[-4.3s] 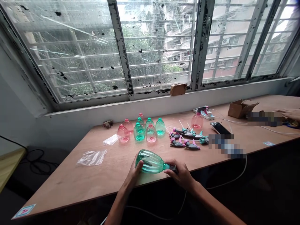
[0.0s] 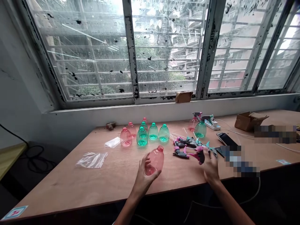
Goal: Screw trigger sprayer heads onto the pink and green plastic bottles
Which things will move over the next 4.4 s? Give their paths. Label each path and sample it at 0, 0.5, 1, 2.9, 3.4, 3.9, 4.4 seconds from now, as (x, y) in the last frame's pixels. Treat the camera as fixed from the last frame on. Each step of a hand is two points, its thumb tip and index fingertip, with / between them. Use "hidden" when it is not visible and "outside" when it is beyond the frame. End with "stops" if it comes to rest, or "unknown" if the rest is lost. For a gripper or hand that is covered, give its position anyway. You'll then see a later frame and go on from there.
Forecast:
pink plastic bottle: (154, 161) (149, 160) (150, 160) (164, 164) (164, 164) (168, 164) (162, 165)
pink and grey trigger sprayer head: (199, 156) (191, 162) (186, 163) (185, 165) (184, 165) (184, 167) (182, 166)
left hand: (159, 170)/(150, 154) (146, 159)/(140, 154) (143, 158)/(141, 153) unknown
right hand: (205, 149)/(199, 147) (192, 153)/(188, 156) (186, 156)/(183, 159) (179, 164)/(177, 160) (179, 165)/(177, 161) (178, 164)/(177, 161) (176, 160)/(174, 162)

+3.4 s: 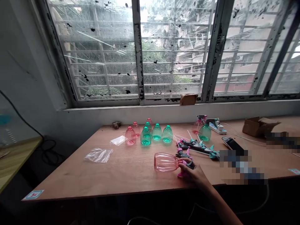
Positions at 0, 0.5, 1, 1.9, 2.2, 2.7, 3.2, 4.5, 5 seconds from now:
right hand: (181, 165)/(180, 162) (180, 164)/(179, 161) (178, 160)/(177, 162) (177, 165)/(177, 162) (176, 165)/(176, 162) (175, 166)/(175, 161) (176, 166)/(175, 165) stops

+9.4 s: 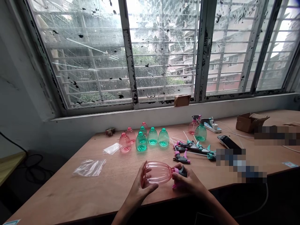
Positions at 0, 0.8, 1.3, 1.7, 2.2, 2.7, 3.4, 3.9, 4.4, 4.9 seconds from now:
left hand: (156, 184)/(147, 162) (153, 178)/(149, 163) (153, 178)/(148, 162) (151, 177)/(146, 160) (154, 181)/(146, 160) (155, 184)/(146, 160) (152, 178)/(148, 162) (155, 182)/(148, 162) stops

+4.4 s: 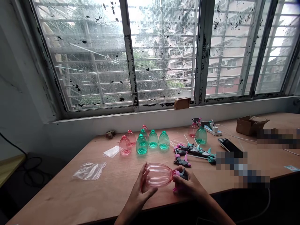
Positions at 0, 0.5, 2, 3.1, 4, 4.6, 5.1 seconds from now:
left hand: (155, 186)/(147, 163) (154, 185)/(147, 163) (151, 180)/(148, 165) (156, 190)/(146, 162) (155, 191)/(145, 163) (153, 187)/(146, 164) (154, 187)/(145, 164)

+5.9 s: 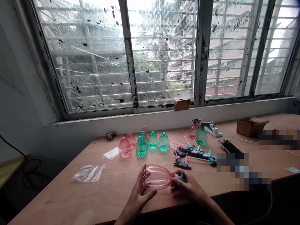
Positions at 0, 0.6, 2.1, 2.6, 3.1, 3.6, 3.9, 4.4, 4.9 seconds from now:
left hand: (154, 189)/(145, 165) (156, 193)/(146, 165) (152, 186)/(147, 168) (153, 182)/(152, 172) (155, 192)/(146, 166) (155, 190)/(146, 167) (157, 194)/(146, 166) stops

